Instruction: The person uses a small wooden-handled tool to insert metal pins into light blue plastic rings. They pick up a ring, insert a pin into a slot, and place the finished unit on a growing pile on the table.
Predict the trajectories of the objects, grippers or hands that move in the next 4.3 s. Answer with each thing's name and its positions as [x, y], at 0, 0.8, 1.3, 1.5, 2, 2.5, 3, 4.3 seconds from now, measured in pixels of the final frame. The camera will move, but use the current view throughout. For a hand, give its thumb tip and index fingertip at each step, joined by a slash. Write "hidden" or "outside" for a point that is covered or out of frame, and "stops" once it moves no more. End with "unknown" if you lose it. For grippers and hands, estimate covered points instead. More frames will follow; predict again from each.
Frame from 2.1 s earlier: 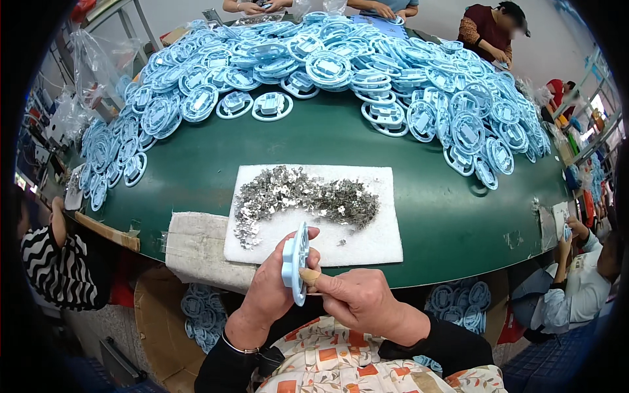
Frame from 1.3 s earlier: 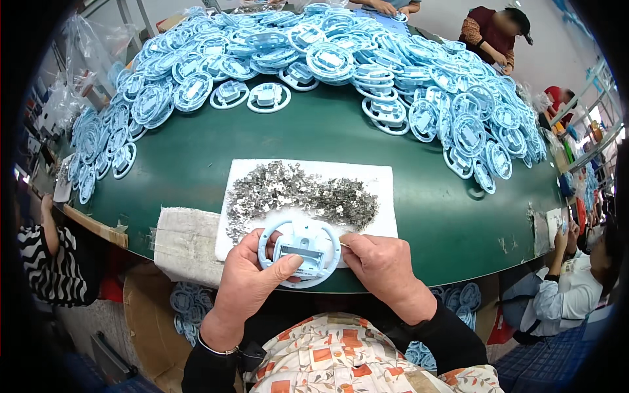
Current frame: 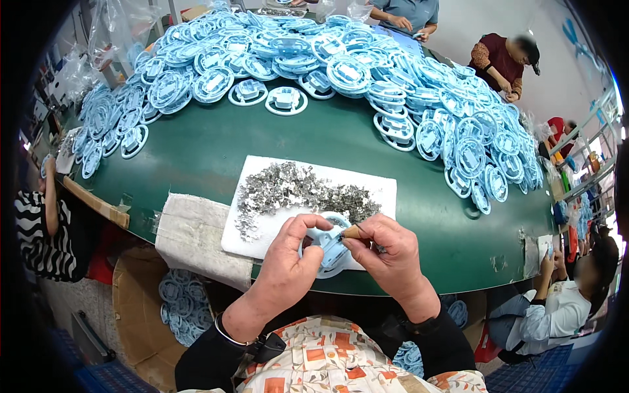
light blue plastic ring: [327, 246] [330, 245] [328, 256] [327, 256] [329, 257] [328, 255] [334, 282] [293, 305]
small thin hand tool: [365, 235] [368, 225] [365, 241] [360, 246] [352, 245] [374, 231] [372, 248] [303, 239]
left hand: [319, 248]/[326, 226] [330, 234]/[330, 231] [327, 248]/[325, 237] [326, 248]/[324, 237] [328, 249]/[325, 237] [323, 248]/[323, 235] [328, 273]/[339, 241] [282, 294]/[295, 270]
right hand: [347, 243]/[352, 234] [352, 232]/[354, 230] [354, 246]/[358, 243] [353, 248]/[357, 244] [351, 252]/[349, 240] [361, 242]/[363, 230] [352, 258]/[344, 263] [295, 247]/[292, 237]

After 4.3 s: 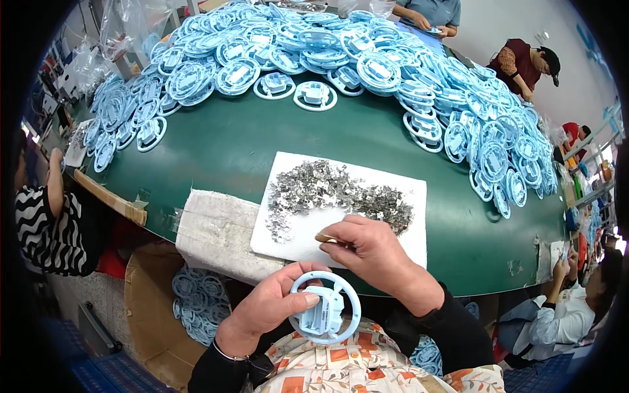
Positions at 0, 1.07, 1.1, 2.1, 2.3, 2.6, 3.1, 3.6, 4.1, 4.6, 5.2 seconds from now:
light blue plastic ring: [324, 308] [346, 297] [348, 296] [344, 269] [343, 268] [345, 267] [345, 268] [346, 269] [346, 266] [372, 288] [352, 280]
small thin hand tool: [336, 241] [384, 241] [385, 238] [364, 254] [367, 256] [366, 256] [368, 256] [372, 254] [371, 246] [396, 258] [389, 248]
small metal pin: [321, 244] [353, 251] [356, 251] [341, 244] hidden hidden hidden hidden hidden hidden hidden
left hand: [314, 297]/[326, 272] [346, 258]/[349, 255] [346, 257]/[350, 254] [334, 235]/[339, 232] [334, 234]/[339, 231] [334, 233]/[338, 232] [334, 234]/[338, 233] [334, 235]/[337, 233] [332, 233]/[339, 232] [357, 272]/[371, 246] [354, 280]/[373, 260]
right hand: [327, 249]/[324, 238] [360, 254]/[358, 253] [363, 252]/[361, 252] [362, 261]/[361, 251] [364, 266]/[360, 249] [377, 268]/[363, 250] [384, 270]/[363, 250] [380, 270]/[365, 250] [377, 260]/[374, 242] [397, 268]/[384, 263] [368, 267]/[376, 264]

